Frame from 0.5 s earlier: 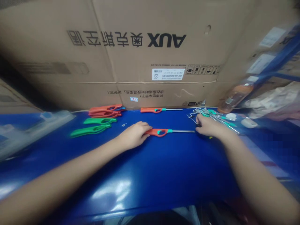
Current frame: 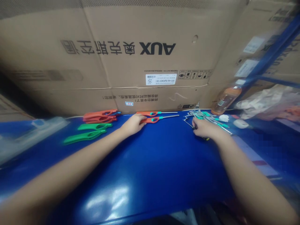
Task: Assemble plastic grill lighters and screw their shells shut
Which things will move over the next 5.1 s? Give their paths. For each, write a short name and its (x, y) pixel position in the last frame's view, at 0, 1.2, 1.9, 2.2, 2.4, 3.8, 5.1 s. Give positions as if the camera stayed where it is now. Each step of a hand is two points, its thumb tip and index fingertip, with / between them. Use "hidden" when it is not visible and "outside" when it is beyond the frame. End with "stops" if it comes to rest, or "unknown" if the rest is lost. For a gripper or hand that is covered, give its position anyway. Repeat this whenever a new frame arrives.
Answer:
black and yellow screwdriver: (202, 136) hidden hidden hidden hidden (194, 133) (194, 133)
green lighter shell half: (85, 136) (85, 136) (85, 136) (85, 136) (85, 136) (142, 153) (146, 142)
green lighter shell half: (85, 138) (85, 138) (85, 138) (85, 138) (85, 138) (141, 156) (145, 147)
left hand: (146, 122)/(147, 121) (148, 121)/(152, 114) (144, 121)/(151, 115) (149, 125)/(154, 118) (141, 138)/(146, 129) (145, 161)/(145, 156) (138, 151)/(140, 140)
right hand: (198, 133)/(193, 128) (179, 129)/(179, 128) (177, 130)/(178, 129) (177, 130)/(177, 130) (174, 132)/(175, 133) (153, 160)/(146, 156) (160, 142)/(162, 141)

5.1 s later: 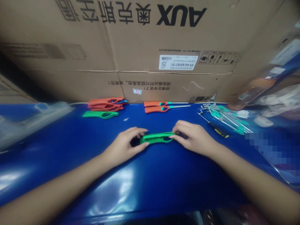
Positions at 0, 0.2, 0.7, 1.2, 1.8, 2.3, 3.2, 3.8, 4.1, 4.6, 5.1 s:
green lighter shell half: (158, 135) (159, 134) (161, 156) (160, 153) (159, 146) (158, 144) (159, 141) (156, 139) (156, 139) (152, 140) (151, 140)
green lighter shell half: (156, 140) (156, 141) (156, 139) (156, 139) (156, 133) (156, 132) (151, 128) stops
metal nozzle tube with wires: hidden hidden hidden hidden hidden hidden (226, 111) (210, 113) (206, 112) (198, 112) (173, 131)
left hand: (148, 144)/(149, 132) (148, 145)/(148, 132) (147, 144)/(149, 133) (148, 149)/(153, 141) (147, 144)/(152, 140) (147, 143)/(152, 139) (148, 148)/(152, 139) (145, 145)/(149, 137) (146, 145)/(149, 137) (140, 146)/(144, 140) (146, 143)/(146, 135)
right hand: (172, 136)/(174, 135) (172, 137)/(174, 136) (172, 143)/(176, 146) (171, 147)/(170, 142) (169, 140)/(168, 139) (168, 138)/(167, 136) (226, 116)/(227, 115) (206, 113)/(207, 113) (203, 113)/(203, 112) (192, 113)/(194, 111) (171, 132)/(172, 135)

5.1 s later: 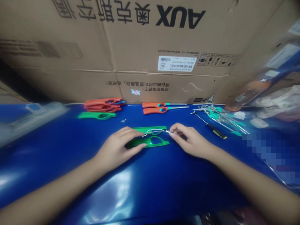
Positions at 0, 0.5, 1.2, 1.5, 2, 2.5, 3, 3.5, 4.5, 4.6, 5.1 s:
metal nozzle tube with wires: (172, 133) (172, 137) (176, 144) (175, 144) (175, 136) (177, 144) (179, 139) (176, 142) stops
left hand: (144, 146)/(144, 137) (144, 145)/(145, 142) (144, 144)/(143, 143) (144, 144)/(143, 144) (145, 147)/(145, 145) (145, 146)/(147, 143) (149, 142)/(149, 141) stops
right hand: (170, 134)/(171, 136) (170, 140)/(170, 140) (173, 148)/(171, 148) (172, 148)/(171, 149) (171, 139)/(171, 141) (175, 148)/(173, 148) (175, 143)/(174, 143) (173, 144)/(171, 145) (172, 145)/(170, 144) (172, 146)/(171, 146) (172, 147)/(170, 147)

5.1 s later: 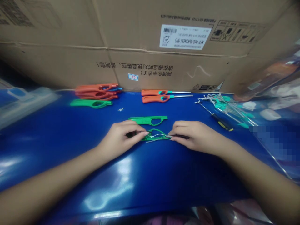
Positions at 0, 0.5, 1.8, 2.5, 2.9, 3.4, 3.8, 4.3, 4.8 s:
green lighter shell half: (151, 134) (152, 135) (153, 138) (152, 138) (152, 139) (153, 140) (154, 140) (154, 140) (153, 138)
left hand: (147, 134)/(147, 133) (148, 141)/(153, 135) (154, 139)/(154, 137) (148, 136)/(156, 133) (147, 137)/(151, 133) (148, 141)/(152, 138) (148, 144)/(153, 137) (151, 146)/(153, 136) (150, 143)/(155, 132)
right hand: (173, 139)/(170, 138) (173, 138)/(171, 139) (161, 141)/(159, 143) (164, 139)/(161, 141) (164, 140)/(161, 141) (163, 142)/(161, 141) (163, 142)/(162, 141) (164, 141)/(162, 139) (167, 140)/(160, 135)

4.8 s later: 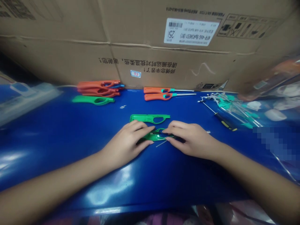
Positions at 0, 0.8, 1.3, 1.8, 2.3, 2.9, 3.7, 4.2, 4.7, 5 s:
left hand: (152, 141)/(157, 130) (153, 142)/(160, 134) (151, 141)/(158, 134) (150, 140)/(160, 132) (151, 142)/(160, 139) (152, 143)/(161, 141) stops
right hand: (169, 138)/(162, 134) (168, 139)/(162, 135) (170, 144)/(164, 143) (170, 149)/(173, 146) (166, 144)/(169, 143) (165, 141)/(166, 142) (166, 142)/(163, 142) (167, 144)/(163, 144) (173, 141)/(169, 144) (173, 142)/(169, 144)

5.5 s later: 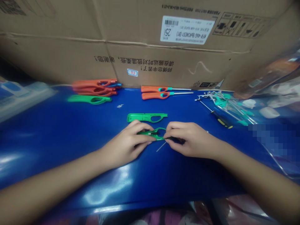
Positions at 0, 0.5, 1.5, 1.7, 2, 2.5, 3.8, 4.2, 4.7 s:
metal nozzle tube with wires: (178, 138) (178, 138) (187, 134) stops
teal plastic trigger: hidden hidden hidden hidden (220, 101) (223, 94) (175, 122) (166, 126) (165, 129)
left hand: (149, 141)/(159, 141) (149, 140)/(158, 140) (146, 139)/(155, 136) (147, 140)/(155, 137) (146, 141)/(156, 138) (145, 141)/(155, 138) (146, 139)/(154, 137) (150, 140)/(153, 134) (151, 142)/(155, 135)
right hand: (169, 141)/(164, 141) (167, 142)/(162, 142) (211, 100)/(206, 97) (221, 104)/(219, 99) (217, 104)/(218, 101) (212, 95)/(217, 93) (179, 118)/(173, 116) (175, 127)/(174, 129) (174, 132)/(173, 132)

